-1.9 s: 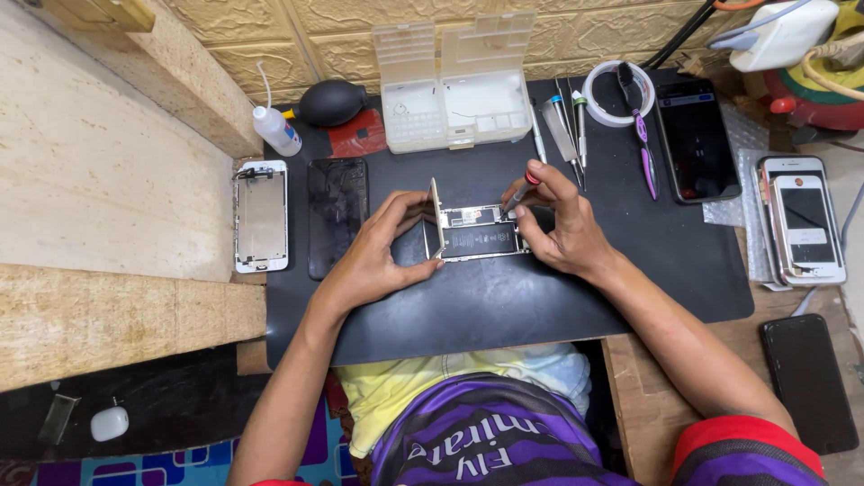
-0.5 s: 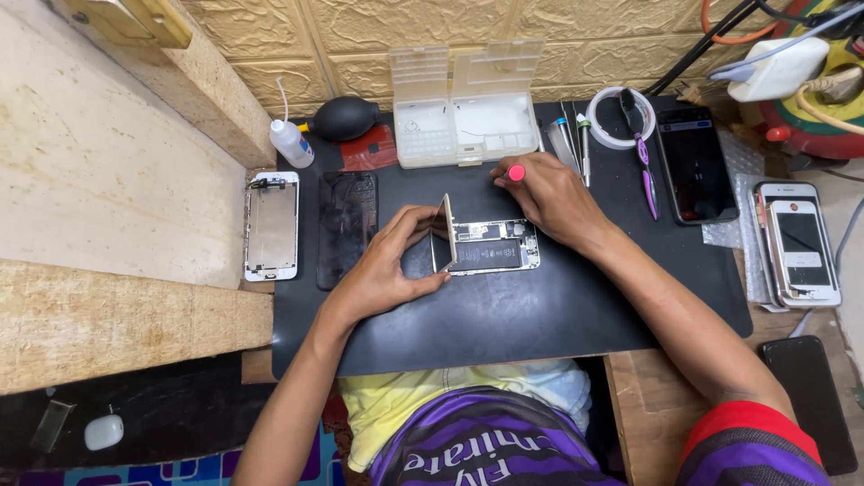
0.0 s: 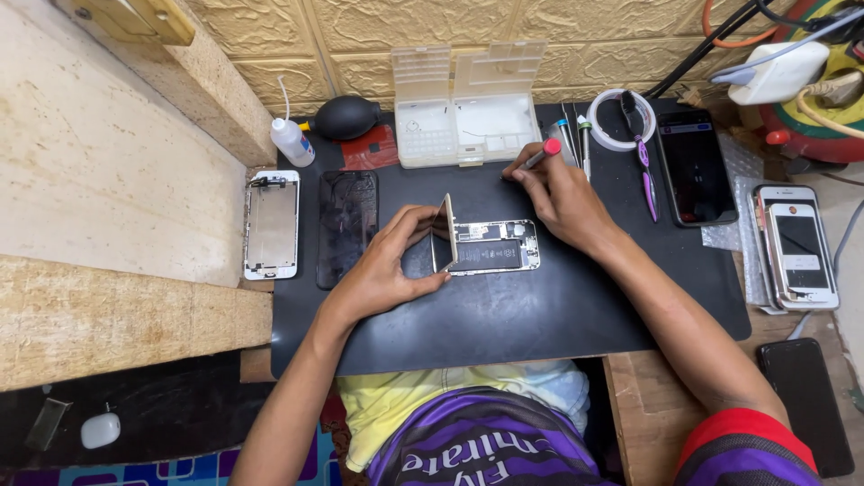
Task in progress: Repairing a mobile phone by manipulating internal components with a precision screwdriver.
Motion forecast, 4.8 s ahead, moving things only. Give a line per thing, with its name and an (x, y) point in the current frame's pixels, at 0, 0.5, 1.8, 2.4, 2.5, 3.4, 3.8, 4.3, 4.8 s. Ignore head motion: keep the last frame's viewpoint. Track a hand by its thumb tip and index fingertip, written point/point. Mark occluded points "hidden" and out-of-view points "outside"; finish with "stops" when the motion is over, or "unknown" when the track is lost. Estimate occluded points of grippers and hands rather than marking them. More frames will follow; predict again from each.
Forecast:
red-capped precision screwdriver: (535, 159) (542, 187) (517, 196) (527, 188) (523, 192) (494, 150) (481, 154) (504, 140) (557, 149)
right hand: (518, 174)/(517, 160) (523, 212)/(554, 161) (509, 216)/(531, 167) (518, 211)/(540, 162) (511, 215)/(540, 164) (504, 168)/(515, 124) (499, 171)/(499, 135) (512, 155)/(535, 103) (558, 166)/(557, 146)

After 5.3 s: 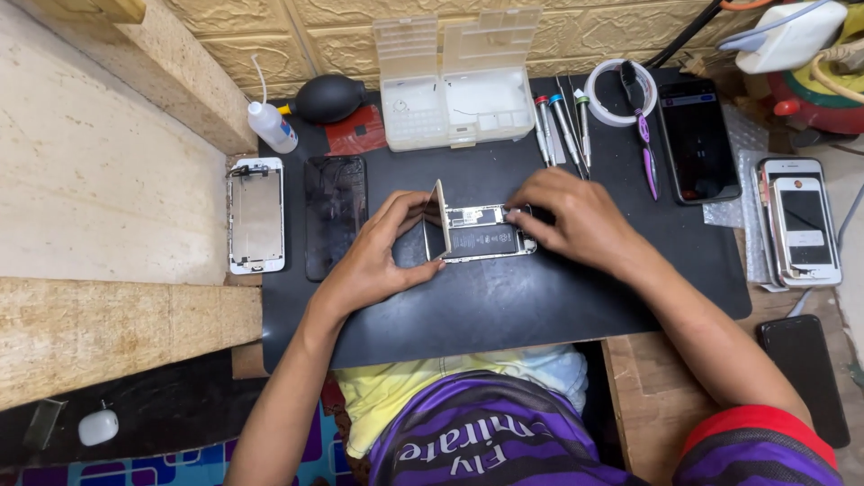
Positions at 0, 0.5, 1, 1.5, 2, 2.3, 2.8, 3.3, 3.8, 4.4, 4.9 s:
small metal connector bracket: hidden (498, 215) (503, 214) (504, 154) stops
right hand: (512, 216)/(512, 210) (506, 223)/(505, 213) (505, 218)/(503, 210) (513, 156)/(509, 149) (514, 158)/(511, 152) (509, 164)/(511, 159) (512, 219)/(511, 211) (504, 228)/(503, 225) (502, 226)/(508, 222) (506, 231)/(506, 215) (504, 231)/(502, 223)

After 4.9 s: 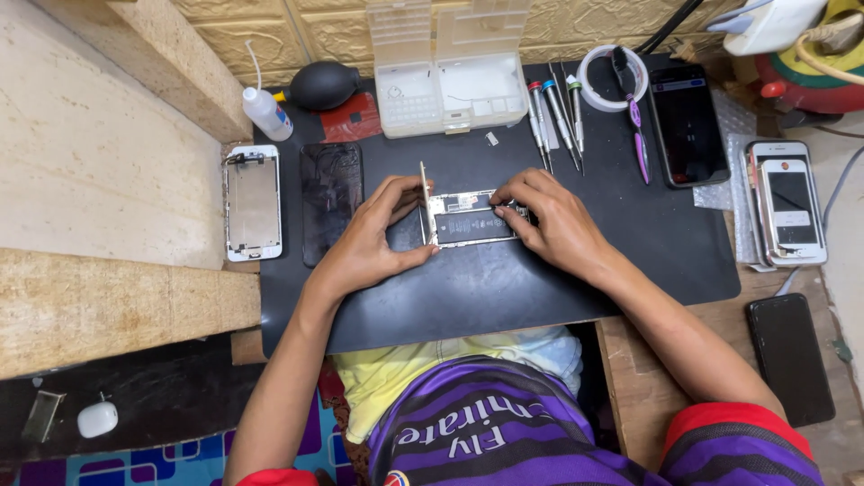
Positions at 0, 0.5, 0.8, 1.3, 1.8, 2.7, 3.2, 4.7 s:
red-capped precision screwdriver: (541, 124) (541, 124) (543, 124) (473, 142) (453, 172) (447, 178) (450, 178) (495, 108)
right hand: (498, 211)/(496, 203) (537, 129)/(545, 124) (534, 121)/(548, 127) (466, 166)/(482, 117) (454, 194)/(460, 147) (450, 197)/(451, 155) (449, 202)/(457, 153) (483, 135)/(485, 111)

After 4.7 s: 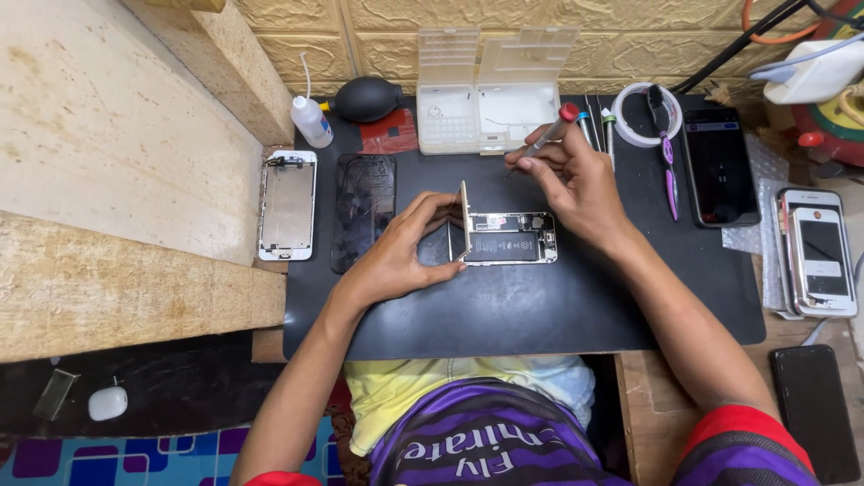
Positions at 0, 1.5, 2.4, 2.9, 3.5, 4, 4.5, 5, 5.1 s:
red-capped precision screwdriver: (544, 138) (500, 183) (489, 185) (492, 184) (497, 182) (548, 136) (509, 149) stops
right hand: (522, 160)/(527, 138) (487, 202)/(517, 144) (484, 204)/(495, 153) (486, 203)/(498, 147) (484, 206)/(504, 147) (525, 164)/(577, 97) (509, 164)/(512, 124) (506, 167)/(502, 136) (507, 166)/(509, 131)

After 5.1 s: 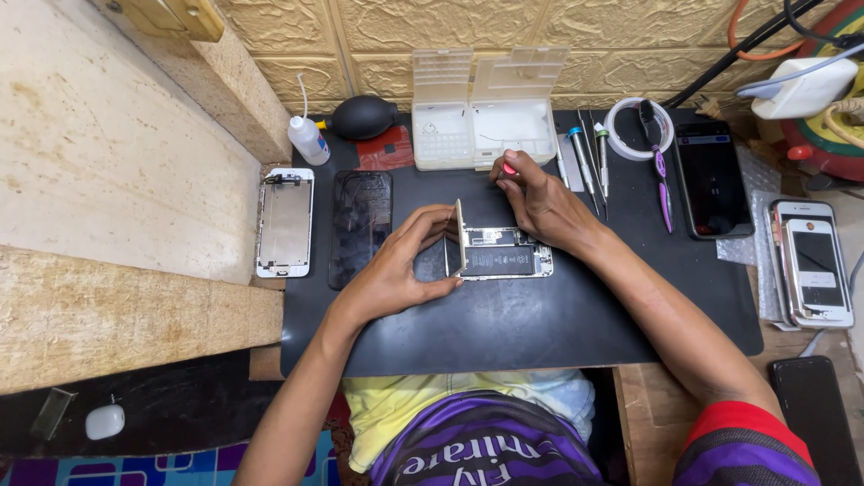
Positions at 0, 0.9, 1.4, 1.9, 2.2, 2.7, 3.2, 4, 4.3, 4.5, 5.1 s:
red-capped precision screwdriver: (506, 171) (513, 166) (530, 156) (488, 200) (484, 202) (476, 207) (478, 200) (481, 200) (482, 204) (499, 189) (494, 163)
right hand: (504, 183)/(505, 150) (505, 180)/(509, 145) (518, 174)/(549, 118) (479, 217)/(498, 170) (476, 218)/(492, 173) (470, 222)/(478, 178) (471, 219)/(478, 167) (477, 219)/(487, 168) (472, 225)/(487, 170) (483, 213)/(512, 154) (496, 179)/(496, 140)

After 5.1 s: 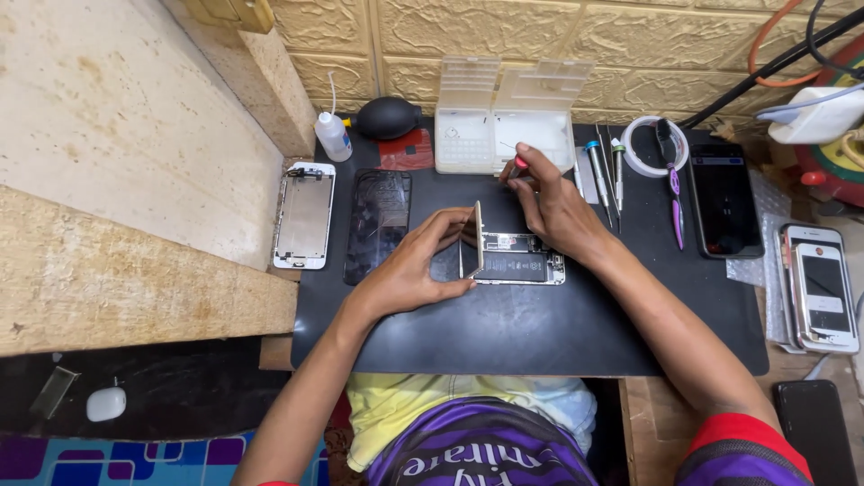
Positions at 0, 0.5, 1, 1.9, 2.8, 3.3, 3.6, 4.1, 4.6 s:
red-capped precision screwdriver: (516, 169) (505, 176) (521, 165) (503, 221) (495, 230) (496, 228) (499, 226) (519, 205) (538, 181)
right hand: (516, 185)/(521, 146) (508, 188)/(505, 157) (518, 182)/(525, 140) (493, 239)/(512, 192) (487, 245)/(498, 204) (488, 245)/(502, 198) (496, 243)/(505, 198) (499, 233)/(540, 168) (519, 195)/(519, 182)

